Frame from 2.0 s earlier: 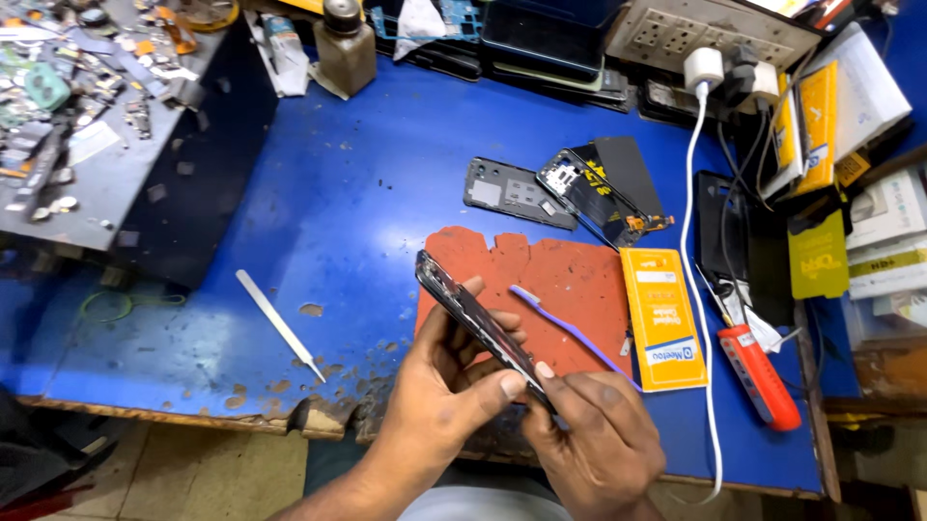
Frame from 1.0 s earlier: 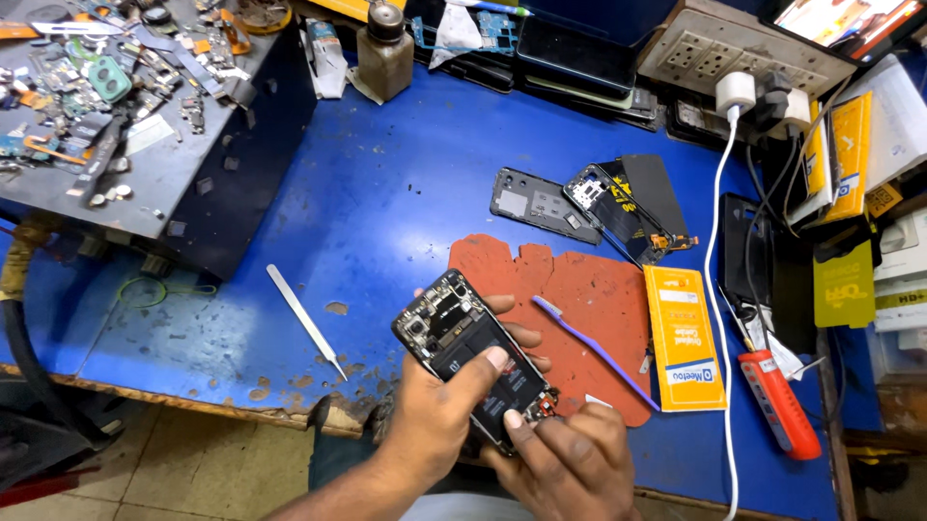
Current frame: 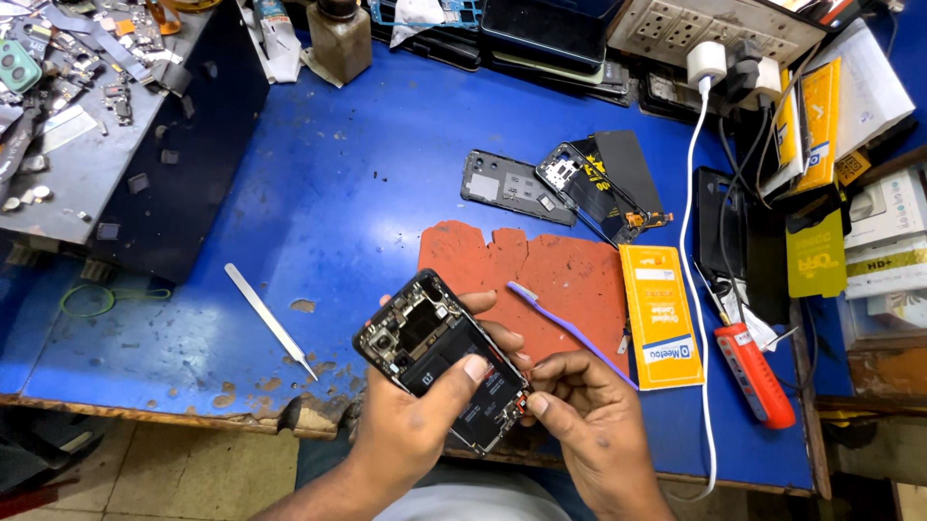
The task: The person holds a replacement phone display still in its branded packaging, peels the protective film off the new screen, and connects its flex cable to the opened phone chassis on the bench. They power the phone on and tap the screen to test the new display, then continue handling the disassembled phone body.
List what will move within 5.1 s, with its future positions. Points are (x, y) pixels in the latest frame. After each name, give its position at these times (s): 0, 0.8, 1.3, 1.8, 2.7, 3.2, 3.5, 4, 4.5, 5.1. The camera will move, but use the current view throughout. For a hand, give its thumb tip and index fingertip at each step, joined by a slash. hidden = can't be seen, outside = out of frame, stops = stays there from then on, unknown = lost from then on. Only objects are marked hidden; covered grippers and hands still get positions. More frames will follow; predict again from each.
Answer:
opened black smartphone with replacement display: (443, 360) (469, 364) (490, 351) (491, 359) (490, 310) (504, 315) (501, 297) (547, 180) (556, 155) (557, 157)
left hand: (474, 365)/(485, 302) (505, 369)/(516, 313) (517, 357)/(524, 283) (525, 362)/(533, 291) (531, 306)/(506, 249) (498, 285)/(481, 265) (492, 261)/(473, 237) (567, 139)/(553, 106) (571, 125)/(555, 109) (572, 123)/(556, 112)
right hand: (536, 401)/(538, 375) (538, 378)/(534, 363) (583, 375)/(576, 348) (550, 367)/(520, 317) (508, 388)/(538, 345) (528, 373)/(537, 349) (558, 317)/(547, 296) (590, 189)/(594, 191) (590, 170)/(594, 170) (589, 173)/(595, 173)

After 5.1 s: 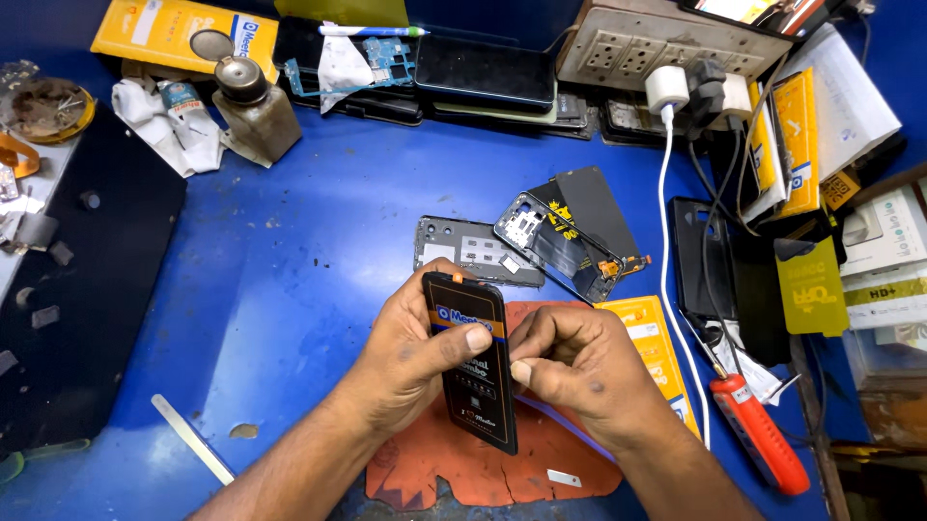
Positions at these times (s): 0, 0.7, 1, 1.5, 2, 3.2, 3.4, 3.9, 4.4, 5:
opened black smartphone with replacement display: (474, 362) (476, 351) (476, 346) (475, 339) (476, 333) (476, 328) (476, 328) (476, 323) (450, 293) (458, 287)
left hand: (484, 333)/(468, 298) (488, 321)/(472, 290) (488, 317)/(474, 283) (485, 308)/(472, 275) (487, 301)/(473, 271) (488, 295)/(474, 262) (488, 294)/(474, 261) (487, 287)/(477, 256) (453, 249)/(446, 231) (425, 241)/(437, 226)
right hand: (520, 369)/(527, 369) (524, 358)/(529, 356) (523, 354)/(529, 351) (522, 346)/(530, 342) (522, 340)/(529, 337) (522, 332)/(528, 332) (522, 332)/(527, 330) (521, 325)/(526, 323) (479, 322)/(473, 304) (489, 313)/(483, 300)

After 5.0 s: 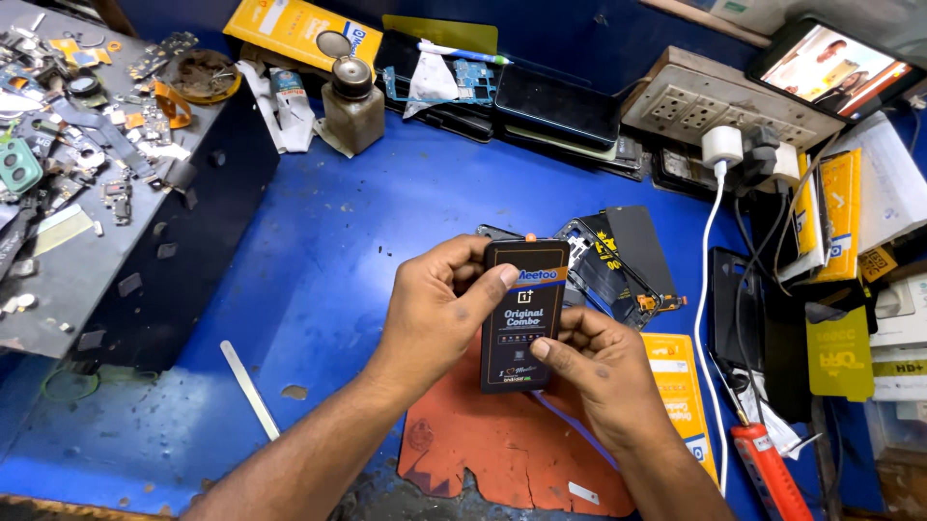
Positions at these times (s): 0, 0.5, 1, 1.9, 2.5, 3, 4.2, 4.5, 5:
opened black smartphone with replacement display: (521, 316) (521, 319) (523, 325) (519, 326) (545, 294) (551, 294) (522, 314) stops
left hand: (508, 271)/(518, 259) (513, 279)/(519, 263) (522, 295)/(521, 271) (510, 287)/(515, 266) (570, 342)/(530, 250) (568, 341)/(555, 244) (470, 266)/(547, 277) (477, 272)/(554, 274) (472, 250)/(557, 274)
right hand: (541, 343)/(536, 330) (537, 344)/(530, 329) (535, 347)/(526, 328) (535, 351)/(525, 329) (550, 342)/(569, 323) (540, 366)/(565, 303) (517, 367)/(576, 321) (529, 360)/(594, 307) (530, 361)/(592, 302)

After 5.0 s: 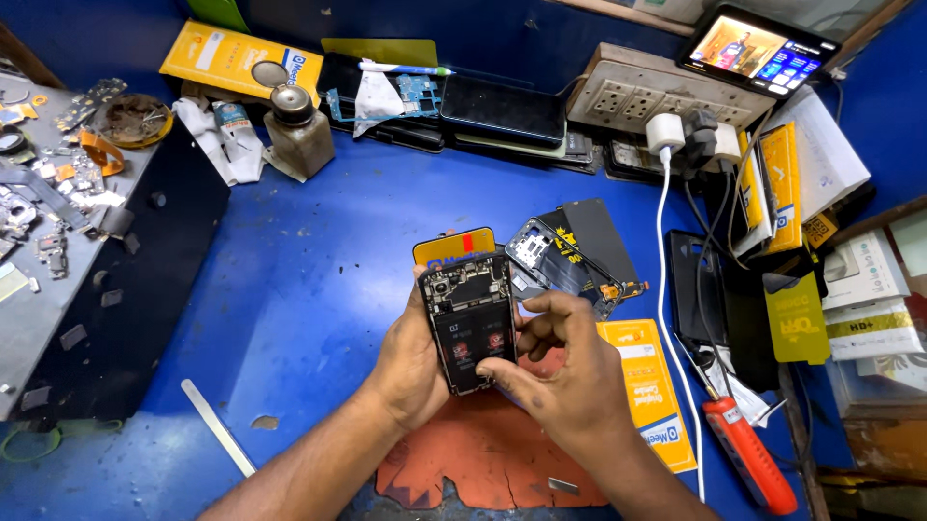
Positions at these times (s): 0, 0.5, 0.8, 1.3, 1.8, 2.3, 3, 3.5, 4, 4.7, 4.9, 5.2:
opened black smartphone with replacement display: (471, 318) (490, 351) (491, 368) (493, 369) (491, 368) (475, 345) (439, 324) (438, 327) (456, 312) (481, 331) stops
left hand: (413, 267)/(499, 281) (454, 284)/(523, 320) (461, 296)/(522, 335) (472, 296)/(524, 346) (467, 294)/(525, 339) (420, 273)/(510, 314) (364, 280)/(460, 265) (398, 292)/(457, 262) (490, 337)/(428, 241) (473, 304)/(471, 279) (476, 307)/(474, 281) (478, 308)/(479, 284)
right hand: (480, 367)/(533, 303) (567, 295)/(564, 269) (551, 321)/(512, 287) (547, 319)/(517, 298) (553, 303)/(527, 294) (640, 375)/(635, 357) (429, 428)/(452, 351) (437, 419)/(454, 345) (478, 372)/(488, 345) (497, 369)/(481, 338) (496, 370)/(482, 334) (502, 354)/(489, 338)

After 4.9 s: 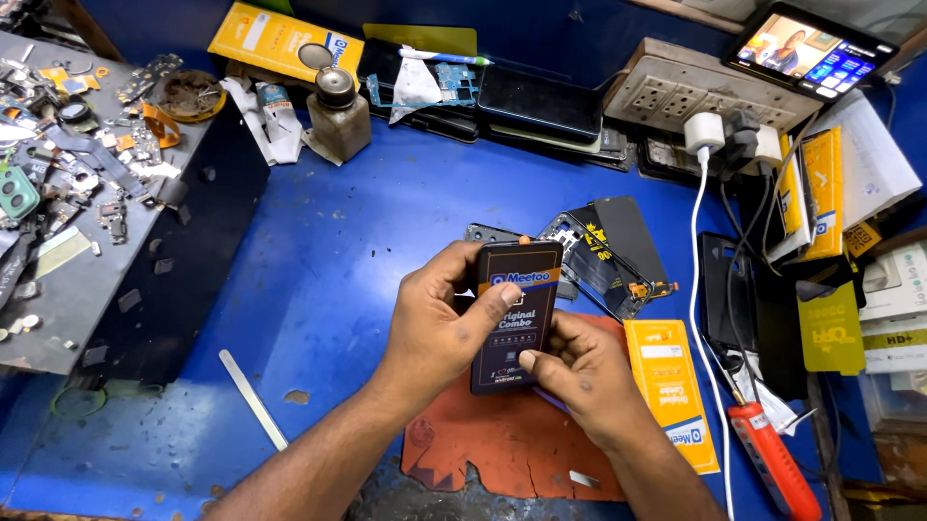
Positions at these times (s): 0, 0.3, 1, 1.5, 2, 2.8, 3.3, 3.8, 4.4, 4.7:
opened black smartphone with replacement display: (514, 317) (518, 316) (517, 316) (514, 319) (495, 312) (542, 278) (545, 273) (597, 281) (604, 281) (609, 279)
left hand: (514, 291)/(513, 265) (516, 292)/(518, 269) (512, 289)/(516, 271) (507, 286)/(512, 270) (475, 257)/(483, 251) (540, 327)/(540, 290) (544, 325)/(543, 286) (573, 362)/(563, 260) (533, 332)/(556, 282) (528, 329)/(534, 319)
right hand: (525, 357)/(512, 321) (531, 341)/(518, 325) (530, 344)/(519, 323) (528, 347)/(516, 323) (521, 352)/(504, 332) (567, 324)/(548, 307) (562, 333)/(548, 309) (576, 325)/(567, 294) (576, 322)/(570, 288) (567, 328)/(572, 293)

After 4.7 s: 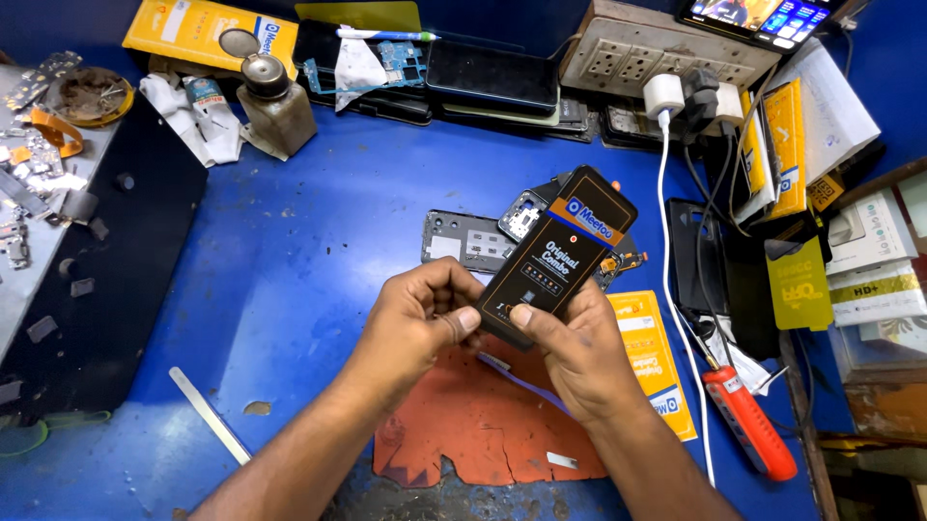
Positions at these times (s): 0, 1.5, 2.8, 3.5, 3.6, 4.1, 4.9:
opened black smartphone with replacement display: (555, 256) (472, 301) (516, 347) (422, 262) (419, 256) (440, 268) (429, 286)
left hand: (478, 314)/(483, 304) (483, 311)/(490, 293) (529, 364)/(539, 340) (434, 269)/(431, 242) (427, 261)/(425, 237) (450, 271)/(452, 254) (446, 278)/(439, 218)
right hand: (515, 310)/(520, 274) (493, 362)/(484, 320) (564, 312)/(568, 303) (538, 323)/(551, 320) (545, 315)/(555, 314) (498, 323)/(488, 299) (498, 334)/(478, 302)

